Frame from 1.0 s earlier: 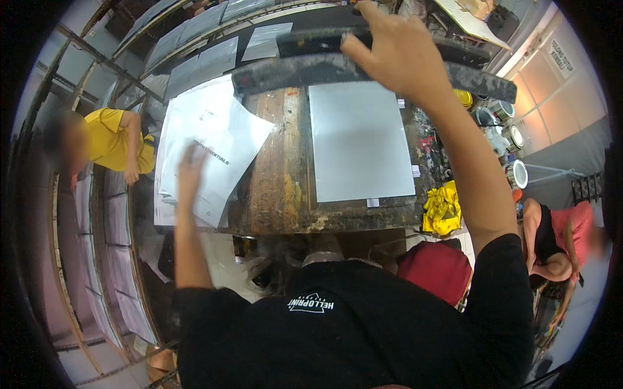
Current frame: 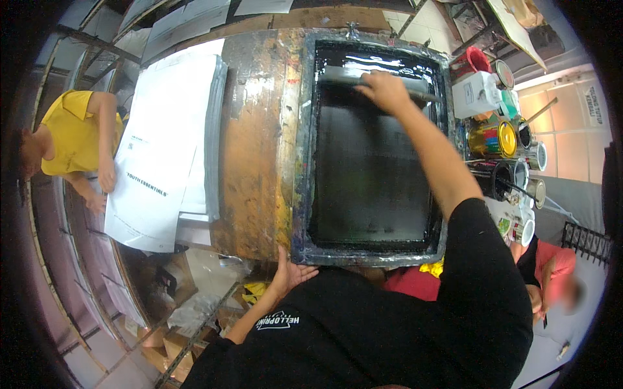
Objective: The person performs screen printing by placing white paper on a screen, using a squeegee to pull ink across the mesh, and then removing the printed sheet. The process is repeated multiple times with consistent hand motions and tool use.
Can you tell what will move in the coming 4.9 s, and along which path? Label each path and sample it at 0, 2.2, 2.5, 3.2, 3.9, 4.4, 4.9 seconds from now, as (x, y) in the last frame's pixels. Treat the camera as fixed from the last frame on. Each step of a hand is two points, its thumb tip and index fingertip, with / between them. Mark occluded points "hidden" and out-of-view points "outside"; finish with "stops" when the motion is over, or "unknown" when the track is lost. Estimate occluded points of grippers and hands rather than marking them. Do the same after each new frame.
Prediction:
screen printing frame: (373, 151) (271, 179) (451, 208) (446, 190) (477, 112) (375, 140) (254, 182)
black squeegee: (380, 89) hidden (581, 257) (591, 248) hidden hidden hidden
white sheet: (389, 199) (389, 199) (389, 199) (383, 192) (229, 163) (201, 169) (201, 169)
left hand: (278, 243)/(309, 249) (358, 243)/(335, 209) (360, 243)/(334, 209) (375, 229)/(348, 197) (141, 192)/(138, 178) (368, 266)/(367, 216) (368, 259)/(373, 218)
right hand: (357, 89)/(365, 80) (561, 138)/(548, 114) (551, 194)/(541, 141) (560, 167)/(547, 126) (573, 72)/(577, 85) unknown

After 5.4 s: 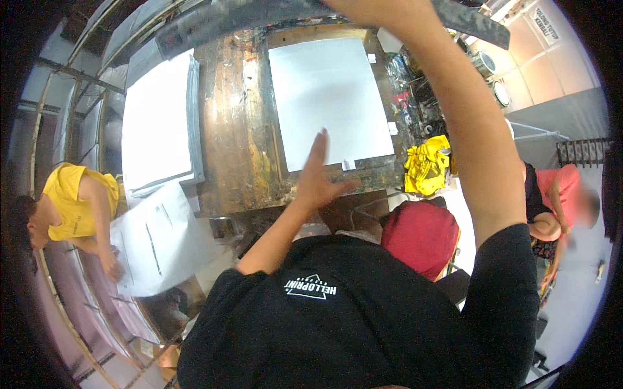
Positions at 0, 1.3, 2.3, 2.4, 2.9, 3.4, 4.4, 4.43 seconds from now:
screen printing frame: (311, 10) (336, 104) (285, 0) outside outside (330, 3) outside outside
black squeegee: hidden (325, 41) outside hidden hidden hidden outside outside
white sheet: (329, 102) (329, 102) (329, 102) (326, 96) (329, 95) (334, 97) (199, 162) (190, 171)
left hand: (352, 180)/(322, 135) (262, 210)/(299, 218) (342, 186)/(305, 159) (343, 180)/(306, 154) (310, 157)/(299, 148) (299, 150)/(294, 151) (123, 170)/(123, 170) (114, 177)/(113, 175)
right hand: outside (307, 51)/(314, 43) outside outside outside outside outside outside

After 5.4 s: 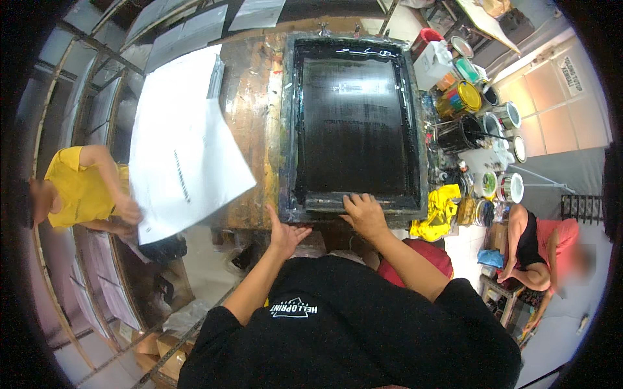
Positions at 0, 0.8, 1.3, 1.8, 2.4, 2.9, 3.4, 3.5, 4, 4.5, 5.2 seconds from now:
screen printing frame: (352, 124) (352, 131) (362, 123) (336, 12) (339, 4) (370, 49) (376, 58) (384, 65) (362, 54) (377, 47) (362, 40)
black squeegee: (360, 204) (354, 78) (382, 158) outside outside (398, 21) (414, 34) (422, 39) (423, 33) (424, 28) (416, 18)
white sheet: (378, 52) (378, 52) (378, 52) (351, 128) (241, 138) (161, 149) (139, 175) (139, 175) (139, 175) (139, 175) hidden
left hand: (266, 202)/(293, 215) (272, 231)/(306, 244) (204, 224)/(275, 185) (350, 223)/(318, 188) (174, 181)/(166, 159) (111, 173)/(98, 166) (302, 216)/(294, 204) (303, 226)/(295, 206) (211, 337)/(215, 250) outside/(287, 379) (208, 127)/(200, 128)
right hand: (344, 216)/(347, 198) (336, 83)/(344, 75) (358, 165)/(375, 147) outside outside (387, 15)/(409, 16) (380, 27)/(399, 23) (382, 30)/(401, 25) (381, 23)/(387, 2) (400, 18)/(419, 17) (404, 8)/outside

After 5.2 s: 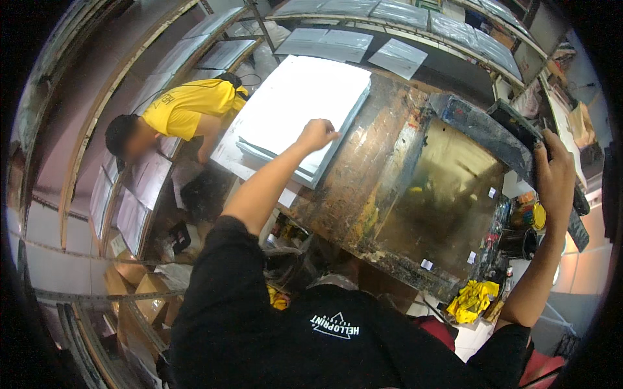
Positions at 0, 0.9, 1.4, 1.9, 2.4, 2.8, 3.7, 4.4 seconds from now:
screen printing frame: (506, 146) (506, 136) (505, 138) (500, 145) (509, 150) (517, 158) (524, 164) (519, 162)
black squeegee: (540, 148) (544, 139) (542, 137) (531, 138) (538, 141) (540, 144) (542, 146) (527, 135)
bunch of white sheets: (302, 105) (306, 117) (305, 120) (303, 117) (320, 107) (387, 176) (435, 209) (436, 201)
left hand: (340, 136)/(330, 132) (339, 131)/(325, 131) (335, 126)/(332, 126) (315, 107)/(314, 108) (343, 112)/(340, 112) (421, 195)/(419, 195) (457, 218)/(451, 192) (406, 188)/(392, 166)
right hand: (539, 140)/(546, 134) (553, 149)/(559, 136) (556, 154)/(556, 139) (536, 141)/(542, 129) (532, 137)/(537, 130) (531, 134)/(536, 129) (534, 136)/(540, 148) (534, 137)/(537, 153)

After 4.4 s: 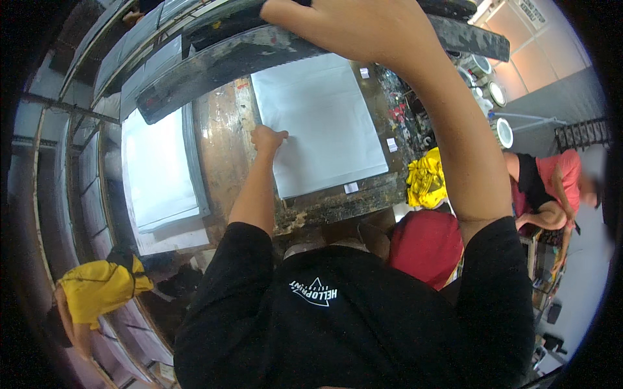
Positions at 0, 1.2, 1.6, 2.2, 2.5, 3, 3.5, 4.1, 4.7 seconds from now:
screen printing frame: (302, 44) (290, 43) (285, 35) (288, 38) (272, 52) (254, 67) (335, 98) (325, 117) (327, 119)
black squeegee: (282, 8) (237, 16) (237, 13) (234, 19) (268, 31) (309, 50) (339, 68) (352, 191) (312, 49)
bunch of white sheets: (319, 124) (320, 128) (325, 127) (328, 124) (330, 124) (326, 125) (322, 169) stops
left hand: (286, 136)/(260, 130) (276, 133)/(268, 129) (282, 132)/(274, 130) (287, 129)/(275, 125) (292, 123)/(275, 118) (290, 159)/(274, 147) (192, 199)/(237, 139) (269, 211)/(298, 208) (275, 226)/(305, 228)
right hand: (284, 1)/(330, 8) (287, 0)/(335, 12) outside/(330, 1) (277, 2)/(325, 2) (286, 2)/(329, 2) (285, 11)/(325, 11) (296, 78)/(318, 55) (339, 207)/(335, 191) (294, 55)/(300, 48)

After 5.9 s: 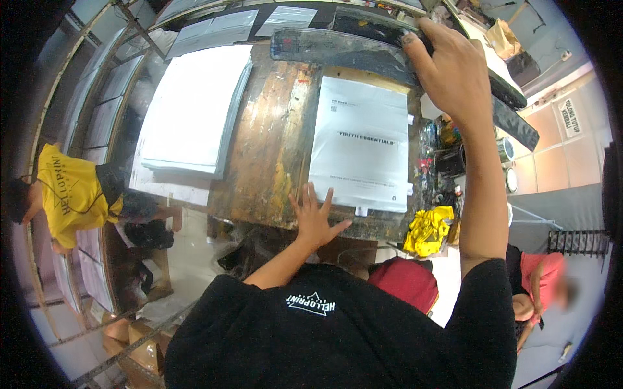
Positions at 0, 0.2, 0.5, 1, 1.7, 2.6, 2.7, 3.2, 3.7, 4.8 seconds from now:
screen printing frame: (404, 68) (404, 40) (409, 20) (400, 61) (366, 141) (361, 145) (362, 139) (387, 126) (407, 73) (399, 45)
black squeegee: (433, 44) (433, 19) (434, 1) (424, 41) (363, 215) (371, 79) (371, 100) (397, 151) (435, 51) (431, 26)
white sheet: (361, 144) (362, 132) (364, 124) (200, 143) (213, 135) stops
white sheet: hidden hidden hidden (375, 137) (375, 137) (375, 137) (375, 137) (375, 137) (375, 137) (204, 139)
left hand: (348, 223)/(328, 189) (348, 227)/(324, 195) (328, 164)/(315, 144) (133, 170)/(123, 151) (271, 193)/(299, 204) (270, 226)/(281, 243) (269, 221)/(282, 238) (229, 177)/(295, 163) (344, 228)/(320, 194) (134, 149)/(118, 145)
right hand: (409, 38)/(422, 28) (417, 14)/(428, 16) outside/(436, 12) (391, 25)/(408, 23) (343, 219)/(351, 209) (357, 79)/(363, 74) (355, 100)/(362, 94) (376, 155)/(391, 141) (407, 44)/(435, 53) (418, 21)/(430, 26)

